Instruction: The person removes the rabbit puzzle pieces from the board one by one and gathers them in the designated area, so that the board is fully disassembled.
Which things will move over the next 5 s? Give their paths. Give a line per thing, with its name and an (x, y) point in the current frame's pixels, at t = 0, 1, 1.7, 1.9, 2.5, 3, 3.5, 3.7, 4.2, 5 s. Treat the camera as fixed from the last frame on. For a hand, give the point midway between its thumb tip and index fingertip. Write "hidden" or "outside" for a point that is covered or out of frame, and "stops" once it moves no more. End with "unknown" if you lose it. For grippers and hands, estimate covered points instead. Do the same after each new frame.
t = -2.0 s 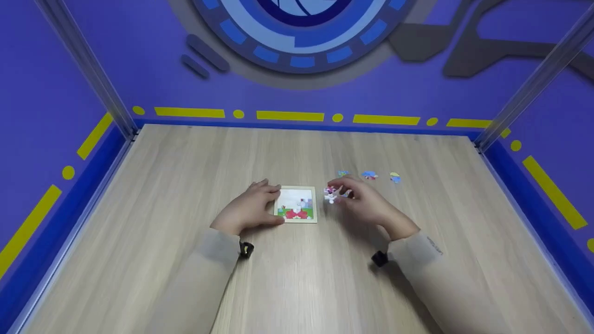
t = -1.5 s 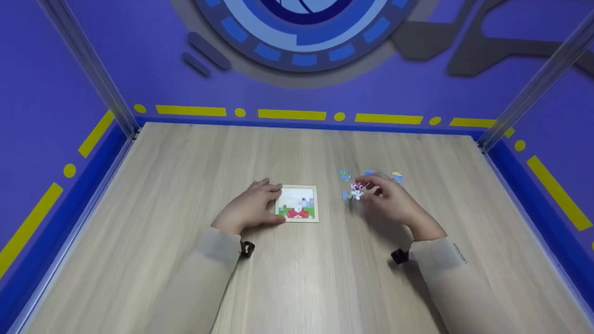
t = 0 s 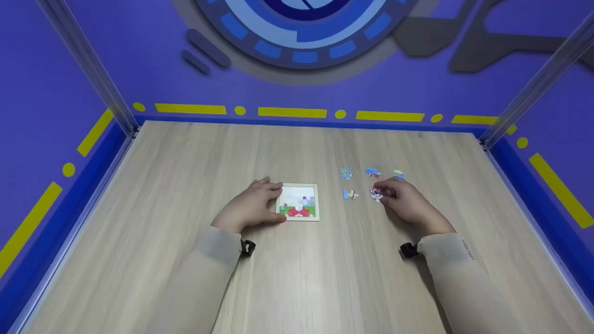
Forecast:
pale blue and white puzzle piece: (308, 201) (308, 201) (308, 201) (308, 201) (308, 201) (307, 200) (307, 200) (306, 198) (307, 193) (349, 179)
right hand: (381, 194) (342, 188) (319, 187) (316, 192) (314, 205) (314, 206) (314, 205) (313, 203) (314, 196) (357, 183)

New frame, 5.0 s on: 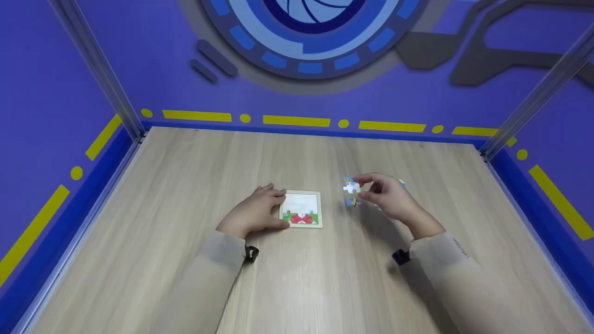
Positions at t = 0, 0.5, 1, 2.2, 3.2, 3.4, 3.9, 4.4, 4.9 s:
pale blue and white puzzle piece: (352, 187) (385, 188) (405, 196) hidden (404, 206) stops
right hand: (359, 191) (391, 192) (410, 199) (393, 196) (319, 180) (307, 191) (295, 216) stops

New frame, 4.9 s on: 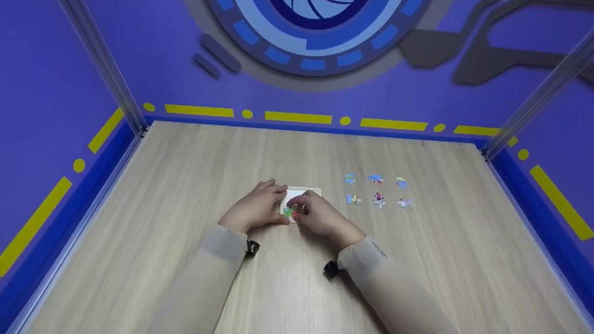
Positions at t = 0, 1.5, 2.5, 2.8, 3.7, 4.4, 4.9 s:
mostly green corner puzzle piece: (289, 212) (295, 208) (355, 218) (356, 220) hidden hidden (356, 219)
right hand: (294, 215) (300, 211) (358, 219) (358, 221) (326, 196) (306, 205) (303, 214)

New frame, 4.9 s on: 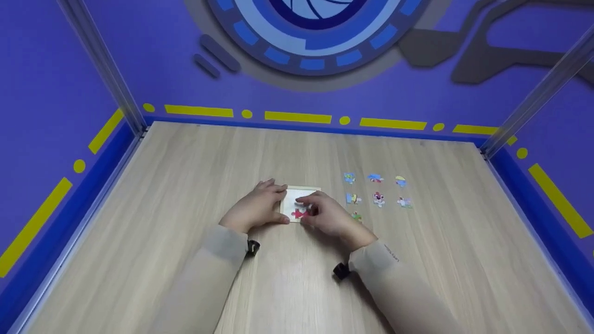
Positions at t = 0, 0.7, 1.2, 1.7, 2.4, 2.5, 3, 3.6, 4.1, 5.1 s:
red puzzle piece: (300, 213) (300, 214) (300, 214) (299, 213) (321, 206) (334, 206) (380, 212) (384, 221) stops
right hand: (303, 214) (303, 217) (302, 218) (302, 215) (324, 209) (335, 210) (380, 215) (383, 224) (347, 208) (312, 213)

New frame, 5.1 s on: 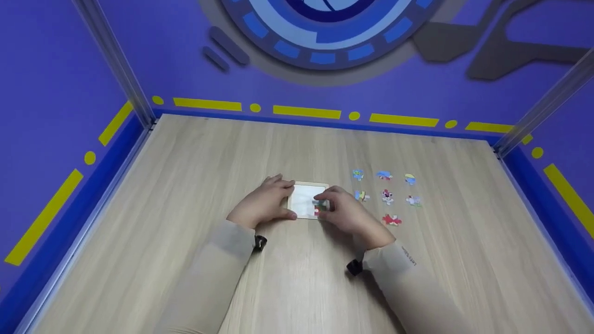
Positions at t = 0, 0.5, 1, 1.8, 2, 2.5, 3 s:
green and red corner puzzle piece: (319, 209) (320, 210) (320, 210) (320, 208) (318, 204) (342, 205) (392, 211)
right hand: (320, 209) (320, 215) (321, 216) (321, 211) (321, 207) (343, 207) (391, 211)

